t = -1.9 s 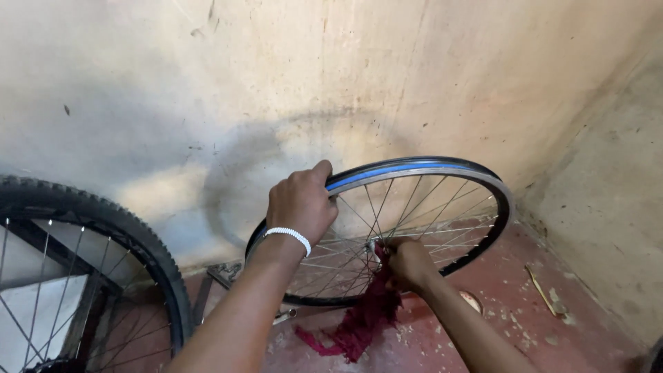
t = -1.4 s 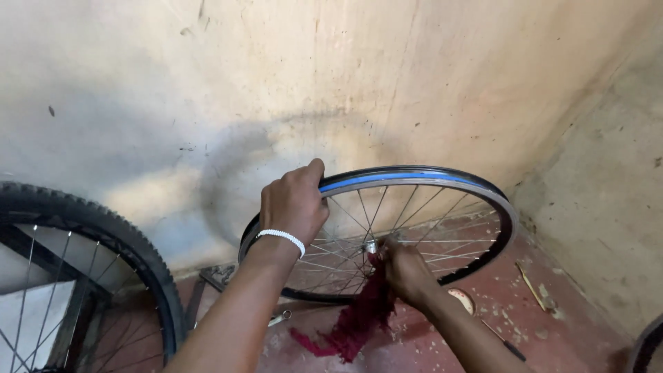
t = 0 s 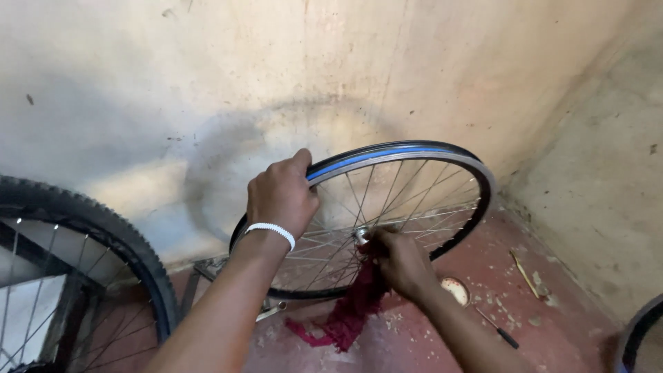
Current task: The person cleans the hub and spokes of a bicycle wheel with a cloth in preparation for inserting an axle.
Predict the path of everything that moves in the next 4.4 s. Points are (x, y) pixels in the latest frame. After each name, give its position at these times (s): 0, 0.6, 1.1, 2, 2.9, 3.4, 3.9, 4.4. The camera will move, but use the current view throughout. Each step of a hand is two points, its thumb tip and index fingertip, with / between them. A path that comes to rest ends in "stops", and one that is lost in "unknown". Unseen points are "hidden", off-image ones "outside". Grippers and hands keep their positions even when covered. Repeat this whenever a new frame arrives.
right hand: (371, 264)/(371, 245) (384, 247)/(383, 234) (372, 276)/(385, 257) (378, 254)/(380, 241) (374, 257)/(376, 248) (370, 262)/(375, 248) (373, 259)/(376, 249) (376, 261)/(379, 253)

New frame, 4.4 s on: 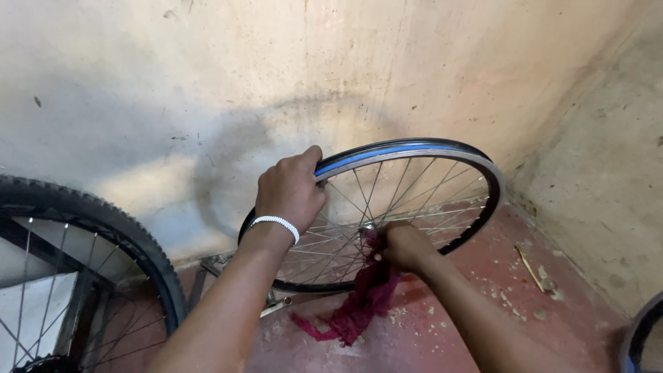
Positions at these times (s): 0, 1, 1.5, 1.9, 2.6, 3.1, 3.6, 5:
tireless bicycle wheel with blue rim tape: (369, 223) (372, 226) (368, 223) (367, 227) (368, 229) (369, 224) (366, 224) (357, 193)
maroon cloth rag: (365, 296) (365, 299) (365, 296) (361, 300) (361, 307) (351, 312) (361, 289) (371, 251)
left hand: (317, 184)/(318, 169) (325, 185)/(322, 174) (320, 185)/(319, 173) (315, 186)/(313, 175) (309, 185)/(306, 172) (301, 180)/(297, 179) (288, 176)/(286, 171) (296, 153)/(281, 133)
right hand: (379, 256)/(382, 248) (372, 260)/(376, 256) (370, 254)/(374, 247) (369, 253)/(375, 247) (370, 251)/(370, 244) (368, 260)/(372, 237) (391, 259)/(399, 246) (356, 190)/(360, 189)

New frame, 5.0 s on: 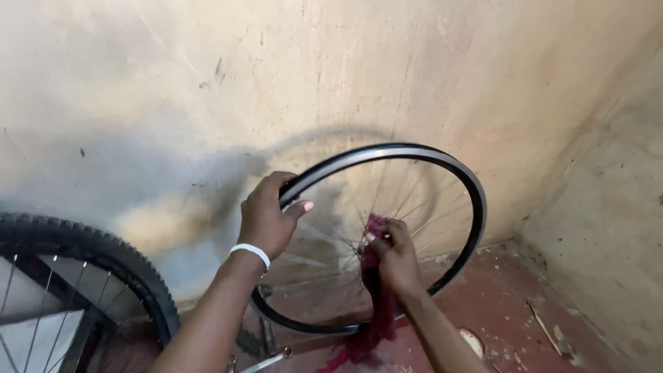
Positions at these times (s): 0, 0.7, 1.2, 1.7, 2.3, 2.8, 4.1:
tireless bicycle wheel with blue rim tape: (365, 241) (359, 251) (362, 254) (365, 260) stops
maroon cloth rag: (379, 298) (359, 321) (367, 310) (369, 322) stops
left hand: (309, 204)/(297, 186) (343, 196)/(341, 184) (345, 201)/(342, 189) (347, 204)/(345, 190) (352, 205)/(347, 190) (351, 209)/(347, 193) (356, 207)/(352, 191)
right hand: (364, 237)/(368, 236) (378, 302)/(381, 282) (387, 258)/(388, 249) (378, 281)/(370, 274) (389, 292)/(373, 273) (387, 297)/(377, 271) (385, 290)/(378, 277)

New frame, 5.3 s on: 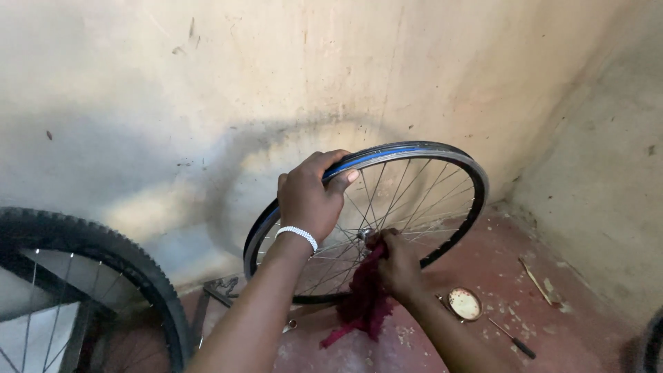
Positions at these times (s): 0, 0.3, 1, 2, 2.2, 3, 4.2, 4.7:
left hand: (355, 172)/(350, 156) (355, 174)/(348, 157) (361, 175)/(356, 157) (320, 176)/(319, 157) (304, 174)/(302, 158) (311, 172)/(300, 166) (317, 173)/(305, 166) (323, 173)/(309, 167)
right hand: (383, 262)/(377, 242) (378, 259)/(372, 245) (379, 258)/(381, 251) (405, 253)/(405, 252) (404, 252)/(407, 267) (367, 254)/(360, 248) (376, 251)/(364, 251) (376, 247)/(364, 254)

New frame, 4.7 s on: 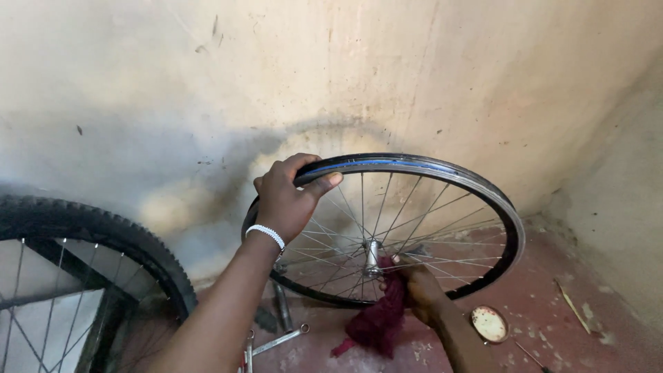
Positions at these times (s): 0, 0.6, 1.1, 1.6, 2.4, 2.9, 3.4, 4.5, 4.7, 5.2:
tireless bicycle wheel with blue rim tape: (375, 243) (375, 254) (394, 276) (399, 261) (371, 230) (378, 237) (372, 239) (372, 230) (385, 226) (386, 214)
maroon cloth rag: (380, 316) (391, 325) (426, 320) (434, 311) (400, 299) (402, 306) (384, 238) (378, 222) (412, 224) (431, 219)
left hand: (341, 181)/(327, 173) (355, 189)/(336, 180) (383, 216)/(390, 185) (363, 211)/(384, 174) (340, 180)/(358, 143) (346, 184)/(350, 152) (333, 166)/(344, 149) (357, 174)/(349, 163) (365, 173)/(349, 165) (343, 153)/(334, 151)
right hand: (395, 258)/(382, 264) (420, 272)/(414, 271) (424, 247)/(431, 232) (432, 237)/(431, 228) (397, 255)/(384, 239) (397, 258)/(398, 250) (386, 183)/(392, 157) (420, 148)/(420, 145) (479, 140)/(472, 147) (461, 161)/(470, 157)

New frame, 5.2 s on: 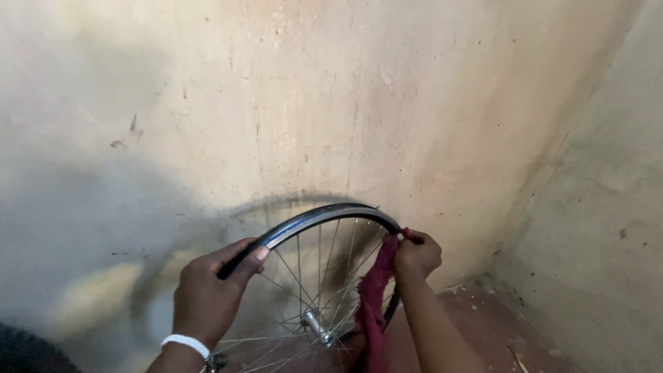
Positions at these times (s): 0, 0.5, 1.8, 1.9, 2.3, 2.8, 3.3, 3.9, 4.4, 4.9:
tireless bicycle wheel with blue rim tape: (309, 313) (311, 295) (309, 310) (307, 315) (304, 318) (302, 317) (300, 312) (311, 308) (309, 314) (335, 291)
maroon cloth rag: (373, 300) (385, 338) outside outside outside outside (240, 335) outside outside outside
left hand: (263, 253)/(259, 248) (263, 242)/(250, 239) (275, 247)/(253, 239) (275, 249)/(252, 239) (277, 245)/(252, 237) (278, 246)/(255, 237) (275, 240)/(259, 237) (281, 239)/(263, 233) (291, 241)/(270, 236) (290, 246)/(273, 237)
right hand: (395, 241)/(403, 237) (397, 284)/(396, 278) (362, 370)/(363, 361) outside outside outside (239, 329)/(237, 323) outside/(364, 368) outside (376, 347)/(380, 350)

